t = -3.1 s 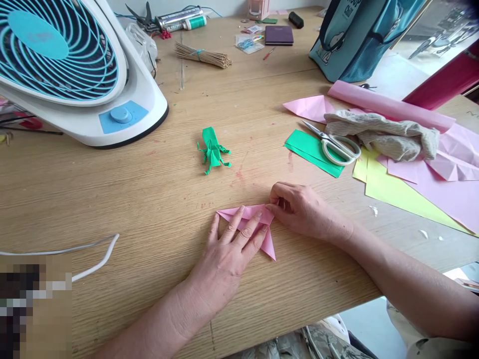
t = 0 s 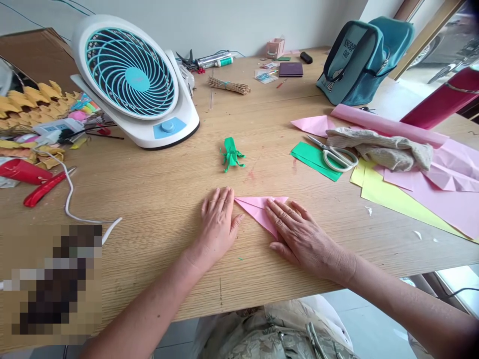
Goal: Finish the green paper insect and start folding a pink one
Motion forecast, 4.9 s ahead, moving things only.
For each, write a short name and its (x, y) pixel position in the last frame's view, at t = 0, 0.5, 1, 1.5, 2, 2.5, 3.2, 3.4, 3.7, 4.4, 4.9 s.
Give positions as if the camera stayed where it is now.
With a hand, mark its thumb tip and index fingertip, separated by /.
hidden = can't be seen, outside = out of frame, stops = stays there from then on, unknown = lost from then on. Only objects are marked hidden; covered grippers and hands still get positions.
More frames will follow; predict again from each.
folded pink origami paper: (263, 211) (264, 210) (266, 209) (267, 209) (268, 207) (264, 208) (265, 205) (266, 206) (265, 205) (272, 207) (277, 209)
left hand: (239, 214)/(235, 193) (242, 199)/(242, 196) (260, 199)/(257, 188) (260, 206)/(264, 196) (263, 209)/(268, 192) (263, 211)/(262, 194) (269, 218)/(261, 193) (266, 218)/(263, 197) (268, 218)/(266, 204) (264, 219)/(278, 208) (272, 220)/(281, 206)
right hand: (270, 246)/(266, 207) (269, 245)/(267, 208) (274, 237)/(271, 224) (277, 231)/(271, 223) (284, 205)/(275, 198) (273, 202)/(264, 195) (275, 200)/(267, 197) (275, 200)/(268, 197) (273, 199)/(267, 194) (288, 182)/(281, 189) (299, 180)/(289, 185)

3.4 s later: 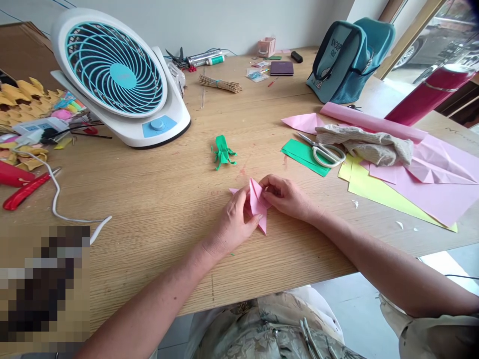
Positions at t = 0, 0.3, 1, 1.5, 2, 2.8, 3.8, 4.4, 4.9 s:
folded pink origami paper: (257, 202) (256, 202) (262, 203) (267, 204) (269, 207) (269, 207) (264, 213) stops
left hand: (257, 214)/(254, 194) (259, 214)/(257, 200) (255, 215)/(268, 203) (263, 216)/(272, 202) (266, 221)/(270, 203) (274, 239)/(268, 202) (267, 230)/(271, 203) (260, 222)/(269, 199) (262, 221)/(268, 200)
right hand: (266, 196)/(259, 193) (264, 195)/(258, 190) (277, 177)/(271, 185) (287, 175)/(279, 181) (287, 198)/(284, 200) (285, 192)/(287, 176) (276, 217)/(269, 217) (281, 223)/(275, 223) (281, 227)/(273, 225)

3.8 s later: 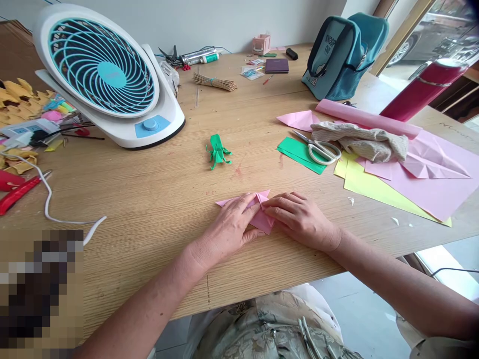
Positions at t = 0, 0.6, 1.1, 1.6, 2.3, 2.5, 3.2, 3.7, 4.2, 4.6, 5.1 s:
left hand: (263, 230)/(267, 203) (256, 222)/(264, 198) (258, 221)/(264, 200) (258, 221)/(266, 201) (256, 221)/(264, 200) (255, 222)/(265, 199) (233, 190)/(229, 182) (251, 196)/(236, 173) (243, 195)/(235, 174) (247, 201)/(254, 202) (250, 210)/(255, 210)
right hand: (272, 217)/(264, 216) (276, 222)/(271, 223) (277, 226)/(269, 224) (277, 229)/(268, 228) (277, 219)/(265, 215) (274, 216)/(260, 210) (268, 204)/(259, 207) (266, 204)/(261, 207) stops

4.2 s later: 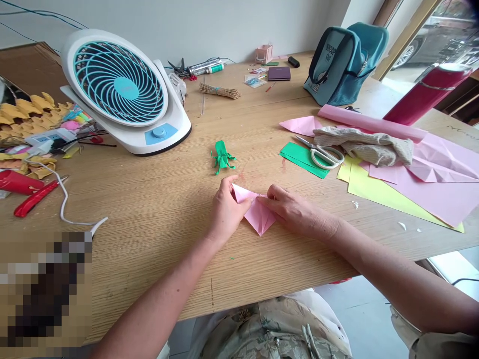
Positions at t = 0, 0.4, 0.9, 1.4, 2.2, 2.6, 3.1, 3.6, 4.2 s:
left hand: (247, 198)/(238, 178) (250, 204)/(257, 205) (253, 213)/(259, 213) (250, 221)/(260, 219) (262, 239)/(267, 223) (261, 240)/(269, 223) (262, 252)/(268, 220) (263, 261)/(269, 228) (251, 233)/(251, 233)
right hand: (270, 207)/(264, 209) (269, 207)/(263, 208) (270, 207)/(264, 207) (270, 207)/(264, 208) (267, 210)/(257, 203) (266, 208)/(259, 206) (266, 209)/(258, 204) (283, 191)/(271, 187) (270, 216)/(262, 216)

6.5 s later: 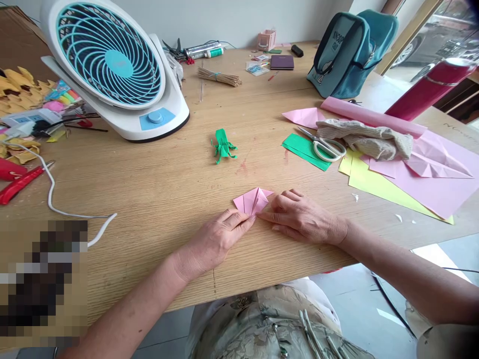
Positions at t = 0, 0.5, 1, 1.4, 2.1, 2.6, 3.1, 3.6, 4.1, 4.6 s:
folded pink origami paper: (253, 201) (250, 201) (251, 204) (252, 205) (257, 212) (257, 214) stops
left hand: (235, 230)/(259, 219) (235, 231)/(261, 219) (235, 232)/(257, 221) (237, 229)/(249, 224) (238, 229)/(249, 218) (236, 231)/(250, 218) (236, 230)/(246, 222) (239, 228)/(246, 212) stops
right hand: (274, 228)/(258, 217) (272, 223)/(260, 201) (272, 219)/(262, 198) (269, 211)/(259, 204) (261, 203)/(259, 198) (259, 205)/(255, 203) (260, 204)/(257, 210) (261, 210)/(263, 213) (266, 215)/(250, 209) (277, 217)/(263, 208)

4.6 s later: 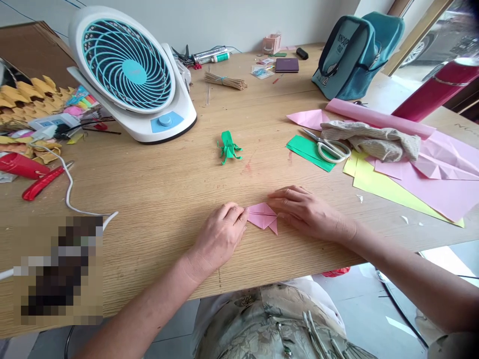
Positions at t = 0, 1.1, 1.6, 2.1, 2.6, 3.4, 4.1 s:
folded pink origami paper: (262, 216) (253, 214) (253, 187) (252, 193) (253, 200) (251, 203) (249, 207)
left hand: (244, 225)/(250, 212) (240, 220)/(244, 211) (255, 205)/(249, 208) (253, 190)/(243, 201) (252, 192)/(243, 202) (247, 191)/(242, 206) (247, 189)/(237, 211)
right hand: (281, 216)/(267, 208) (258, 208)/(260, 210) (254, 188)/(256, 191) (252, 193)/(256, 187) (247, 201)/(255, 202) (244, 215)/(260, 218) (242, 219)/(259, 219)

